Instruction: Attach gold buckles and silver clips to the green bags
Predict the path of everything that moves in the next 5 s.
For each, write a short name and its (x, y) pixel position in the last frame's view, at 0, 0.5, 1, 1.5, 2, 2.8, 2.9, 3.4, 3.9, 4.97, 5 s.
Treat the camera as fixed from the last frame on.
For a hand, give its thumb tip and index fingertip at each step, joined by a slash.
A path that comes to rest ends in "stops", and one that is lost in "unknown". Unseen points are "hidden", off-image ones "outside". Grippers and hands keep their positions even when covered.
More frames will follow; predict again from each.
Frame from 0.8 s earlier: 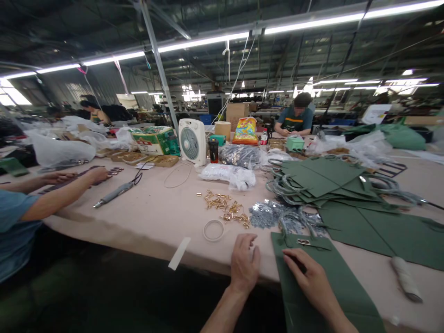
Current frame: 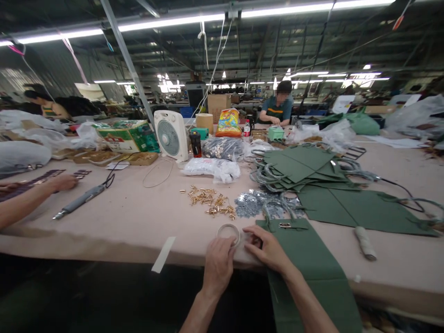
roll of thin white tape: (228, 236) (229, 235) (225, 236) (225, 236) (198, 226) (188, 225) stops
gold buckle: hidden hidden hidden hidden hidden hidden (228, 208) (267, 224) stops
left hand: (233, 248)/(237, 241) (239, 246)/(242, 239) (238, 240)/(245, 239) (240, 239)/(243, 244) (211, 230)/(215, 232) (233, 217)/(235, 218) (232, 219)/(234, 217) (266, 227)/(271, 221) (270, 228)/(275, 225) stops
right hand: (248, 246)/(243, 232) (246, 242)/(242, 243) (246, 241)/(244, 242) (246, 243)/(242, 246) (271, 226)/(270, 225) (285, 223)/(284, 223) (287, 223)/(286, 223) (287, 223)/(286, 221) (276, 227)/(275, 228) (272, 228)/(271, 229) (272, 228)/(271, 229)

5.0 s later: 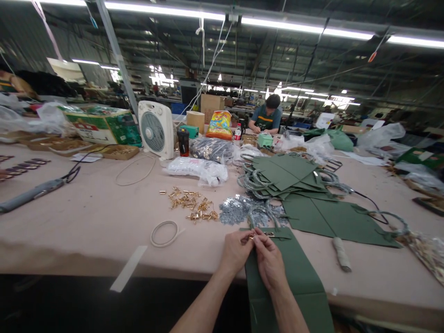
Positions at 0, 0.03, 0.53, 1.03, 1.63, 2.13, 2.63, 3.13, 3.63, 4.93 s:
gold buckle: (251, 238) (251, 238) (250, 237) (250, 239) (255, 239) (251, 239) (253, 238) (261, 246) (262, 243) (259, 240)
left hand: (254, 239)/(260, 234) (254, 239)/(260, 235) (253, 240)/(259, 235) (250, 243)/(258, 240) (257, 249)/(262, 242) (256, 244)/(259, 236) (257, 245)/(262, 241) (260, 248)/(265, 242) (260, 248)/(263, 240) (260, 243)/(260, 240)

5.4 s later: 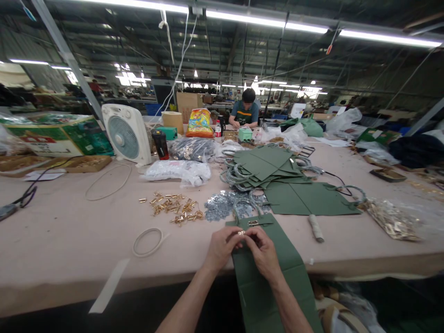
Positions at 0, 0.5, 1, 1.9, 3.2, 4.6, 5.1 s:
gold buckle: (241, 233) (242, 234) (242, 236) (246, 236) (257, 225) stops
left hand: (243, 235)/(243, 233) (242, 235)/(244, 232) (243, 239)/(246, 234) (243, 239)/(248, 233) (237, 228)/(230, 214) (239, 226)/(236, 224) (239, 226)/(236, 225)
right hand: (246, 236)/(245, 238) (248, 235)/(244, 235) (247, 233)/(244, 237) (250, 230)/(241, 234) (257, 228)/(254, 222) (259, 227)/(256, 222) (259, 227)/(256, 225)

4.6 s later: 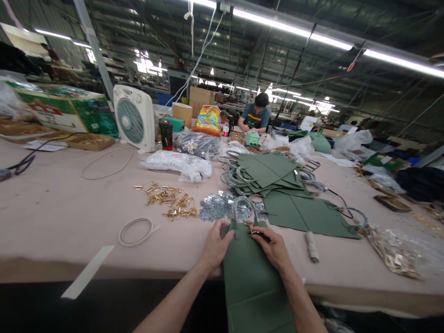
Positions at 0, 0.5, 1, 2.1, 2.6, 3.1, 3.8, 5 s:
left hand: (233, 231)/(230, 228) (234, 232)/(230, 229) (240, 236)/(231, 226) (242, 235)/(238, 226) stops

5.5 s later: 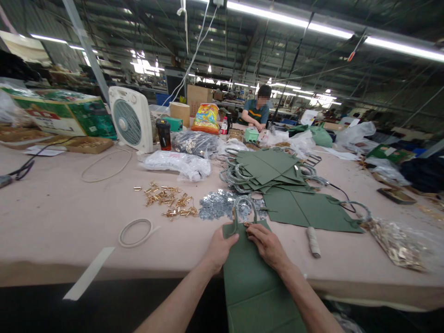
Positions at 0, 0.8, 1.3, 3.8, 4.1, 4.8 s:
green bag panel with handle: (256, 277) (262, 279) (264, 281) (241, 288) stops
small gold clip: hidden hidden hidden (177, 213) (180, 198) (242, 239)
right hand: (252, 236)/(245, 232) (253, 240)/(245, 232) (254, 238)/(248, 231) (180, 217)/(181, 216) (180, 203)/(179, 200) (244, 239)/(243, 228)

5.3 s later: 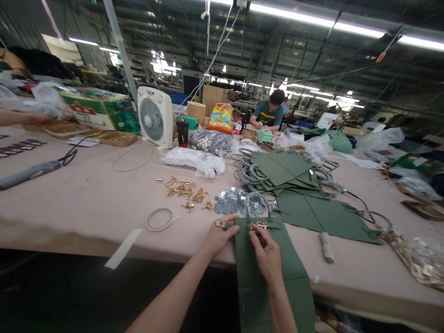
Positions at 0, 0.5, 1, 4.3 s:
green bag panel with handle: (273, 273) (270, 270) (268, 270) (291, 270)
right hand: (252, 234)/(250, 226) (248, 232)/(248, 226) (245, 231)/(246, 229) (230, 191)/(227, 187)

